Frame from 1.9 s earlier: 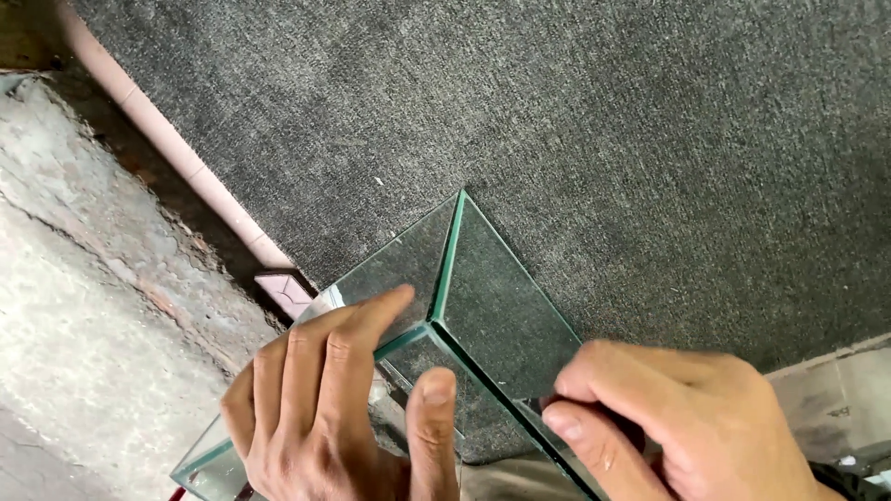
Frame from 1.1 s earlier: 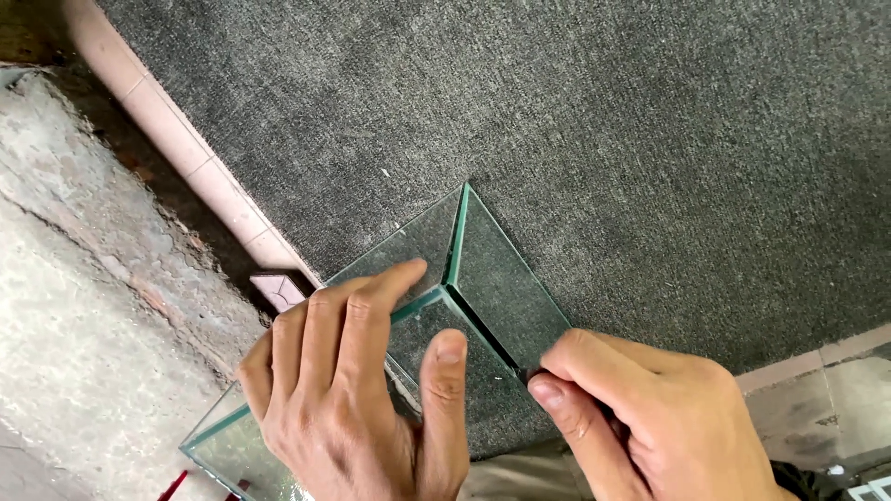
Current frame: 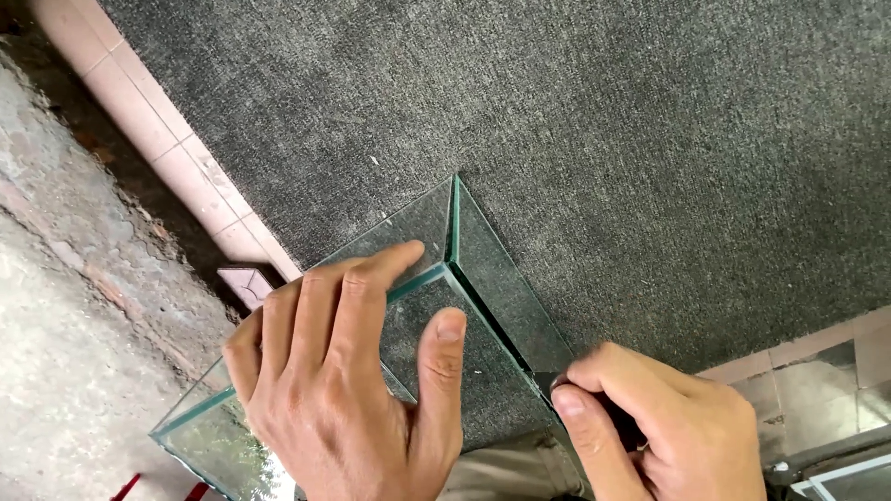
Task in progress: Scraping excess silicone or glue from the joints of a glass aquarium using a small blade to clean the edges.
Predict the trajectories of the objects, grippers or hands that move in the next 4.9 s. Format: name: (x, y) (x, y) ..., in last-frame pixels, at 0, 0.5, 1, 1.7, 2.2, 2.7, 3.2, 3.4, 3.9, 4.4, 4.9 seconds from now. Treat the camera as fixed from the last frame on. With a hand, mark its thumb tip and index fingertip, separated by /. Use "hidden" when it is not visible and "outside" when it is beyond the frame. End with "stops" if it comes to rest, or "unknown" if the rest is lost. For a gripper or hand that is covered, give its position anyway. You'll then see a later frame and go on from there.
small dark scraper blade: (588, 406) (582, 405) (582, 403) (597, 425) (592, 424) (577, 408) (571, 403) (570, 403) (557, 387) (601, 372) (587, 414)
left hand: (452, 307)/(418, 243) (449, 308)/(417, 245) (446, 309)/(419, 253) (444, 307)/(419, 255) (444, 300)/(417, 252) (445, 302)/(417, 253) (441, 302)/(414, 251) (442, 303)/(413, 251) (442, 304)/(413, 252) stops
right hand: (568, 385)/(580, 421) (557, 382)/(579, 426) (562, 385)/(592, 432) (579, 403)/(618, 452) (578, 400)/(610, 447) (559, 384)/(589, 435) (554, 381)/(581, 428) (552, 379)/(577, 429) (539, 365)/(575, 423) (593, 333)/(615, 407) (570, 394)/(581, 429)

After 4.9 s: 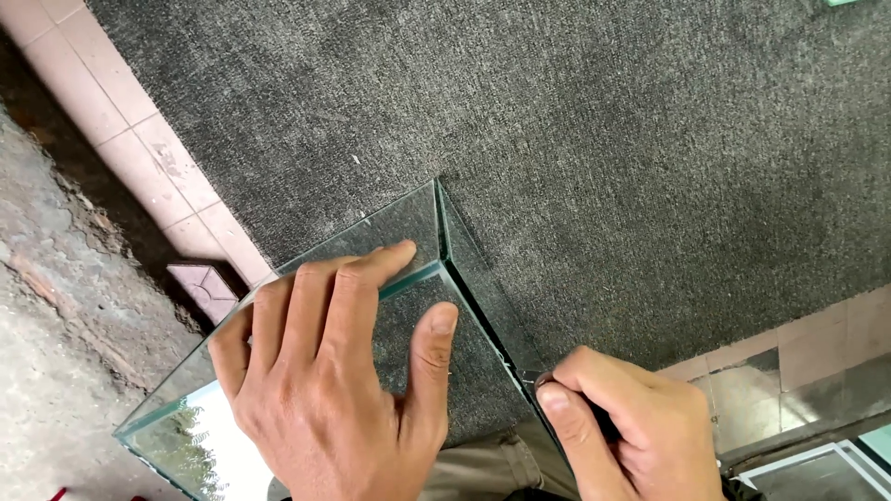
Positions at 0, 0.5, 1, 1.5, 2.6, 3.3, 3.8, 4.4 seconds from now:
small dark scraper blade: (565, 406) (549, 385) (555, 398) (544, 392) (546, 405) (553, 409) (592, 419) (651, 403)
left hand: (444, 301)/(409, 252) (443, 298)/(408, 251) (441, 304)/(408, 251) (438, 304)/(405, 256) (436, 302)/(403, 251) (431, 301)/(398, 253) (538, 455)/(435, 269) (219, 179)/outside
right hand: (551, 387)/(559, 420) (530, 370)/(552, 415) (536, 380)/(569, 428) (532, 374)/(561, 423) (537, 383)/(568, 432) (544, 391)/(564, 432) (589, 383)/(608, 433) (656, 365)/(671, 422)

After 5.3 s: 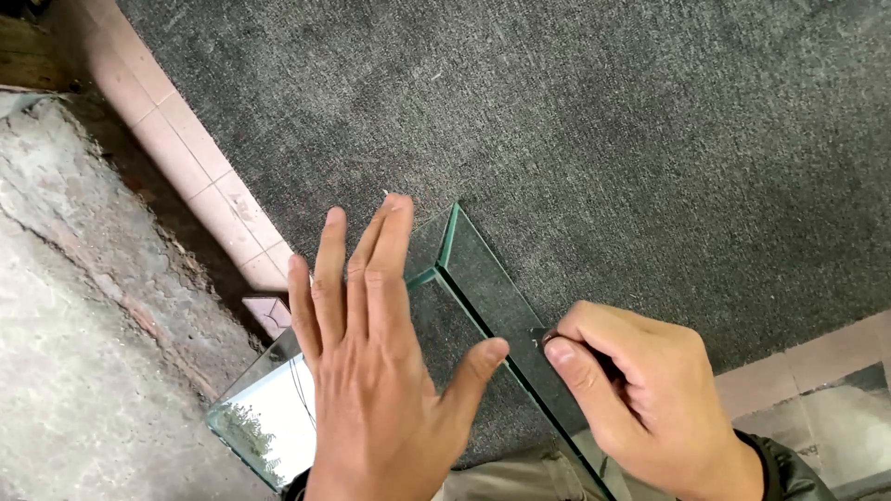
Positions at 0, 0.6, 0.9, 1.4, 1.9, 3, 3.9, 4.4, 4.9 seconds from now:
small dark scraper blade: (576, 355) (551, 367) (545, 375) (535, 358) (541, 387) (543, 286) (633, 323) (667, 461) outside
left hand: (511, 339)/(398, 209) (485, 349)/(398, 218) (484, 358)/(403, 218) (498, 392)/(412, 218) (510, 371)/(409, 213) (468, 249)/(301, 115) (334, 226)/(349, 182) (506, 351)/(444, 208) (332, 378)/(320, 323)
right hand: (559, 342)/(573, 376) (532, 353)/(550, 386) (527, 364)/(559, 399) (514, 346)/(553, 385) (529, 369)/(565, 407) (527, 268)/(553, 314) (616, 311)/(636, 361) (664, 420)/(662, 465) (757, 470)/outside

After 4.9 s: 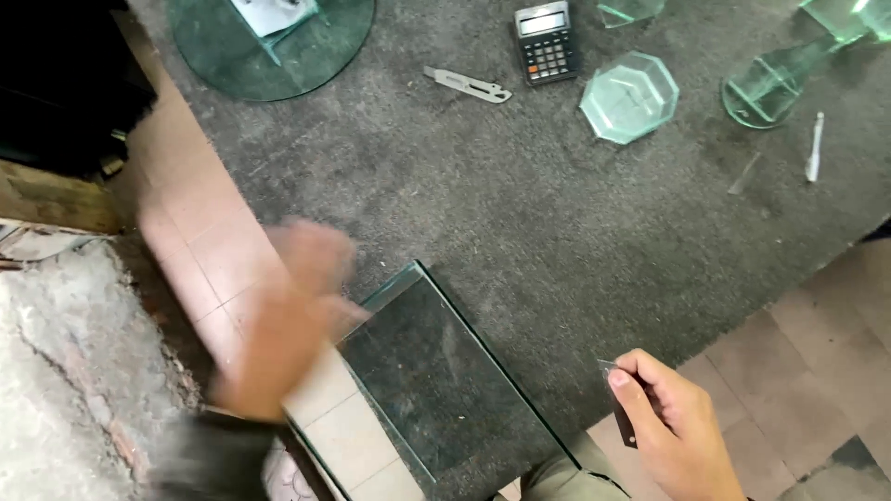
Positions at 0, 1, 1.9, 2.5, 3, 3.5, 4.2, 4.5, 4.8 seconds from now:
small dark scraper blade: (621, 399) (616, 339) (586, 411) (527, 328) (509, 339) (507, 343) (501, 341) (505, 344) (507, 352)
left hand: (357, 329)/(356, 283) (588, 391)/(585, 376) (489, 428)/(472, 385) (490, 416)/(471, 362) (493, 410)/(472, 356) stops
right hand: (618, 372)/(618, 406) (611, 319)/(602, 331) (584, 393)/(604, 425) (518, 326)/(535, 349) (496, 335)/(521, 357) (494, 336)/(516, 357) (488, 332)/(515, 352) (490, 334)/(521, 354) (495, 341)/(527, 360)

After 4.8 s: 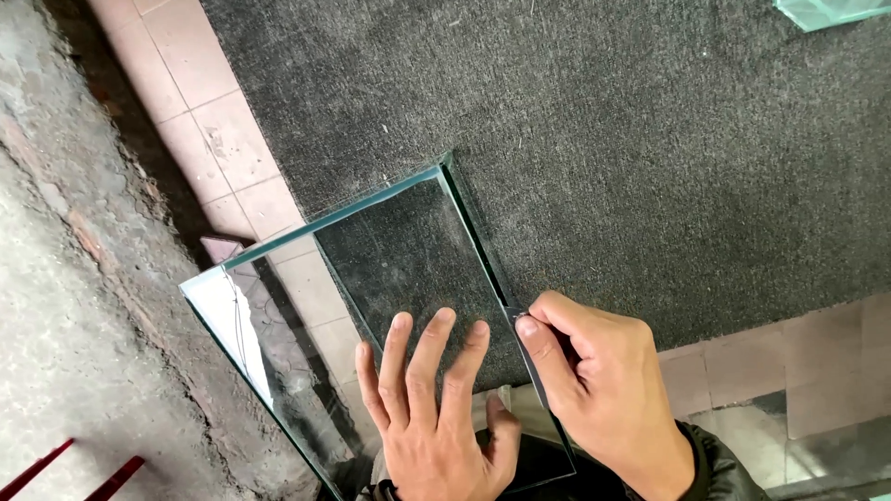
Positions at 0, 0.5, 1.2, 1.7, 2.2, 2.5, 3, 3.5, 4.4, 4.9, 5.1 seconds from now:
small dark scraper blade: (537, 341) (536, 348) (533, 337) (529, 333) (523, 318) (518, 313) (594, 302) (549, 343) (538, 340) (533, 331) (533, 330)
left hand: (495, 402)/(481, 329) (494, 400)/(482, 329) (496, 399)/(482, 329) (496, 395)/(480, 329) (495, 395)/(479, 328) (494, 395)/(480, 328) (495, 372)/(477, 327) (506, 384)/(491, 381) (507, 390)/(504, 387) (485, 405)/(496, 397) (481, 410)/(489, 404)
right hand: (526, 321)/(562, 361) (527, 323)/(560, 364) (522, 313)/(549, 358) (520, 308)/(547, 352) (514, 296)/(541, 341) (508, 288)/(537, 336) (594, 278)/(595, 329) (538, 328)/(554, 358) (525, 322)/(547, 356) (523, 315)/(541, 352) (522, 314)/(541, 350)

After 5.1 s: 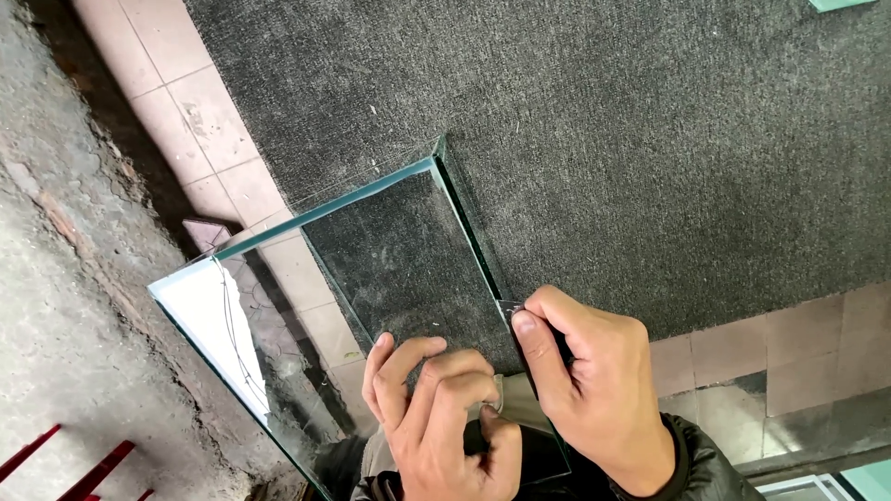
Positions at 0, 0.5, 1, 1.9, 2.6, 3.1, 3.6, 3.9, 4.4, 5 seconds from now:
small dark scraper blade: (535, 331) (529, 319) (524, 308) (679, 280) (543, 322) (539, 329) (537, 325) (534, 329) (572, 321) (554, 326)
left hand: (480, 415)/(489, 410) (470, 416)/(484, 415) (464, 416)/(480, 420) (472, 338)/(495, 291) (451, 361)/(483, 329) (444, 369)/(502, 329) (445, 363)/(503, 326) (449, 365)/(504, 329) (463, 377)/(500, 346) (457, 356)/(484, 327)
right hand: (524, 315)/(542, 352) (520, 302)/(536, 342) (515, 291)/(531, 333) (694, 245)/(676, 308) (534, 311)/(554, 343) (523, 321)/(549, 353) (523, 318)/(549, 350) (521, 324)/(544, 351) (553, 313)/(568, 342) (541, 314)/(570, 341)

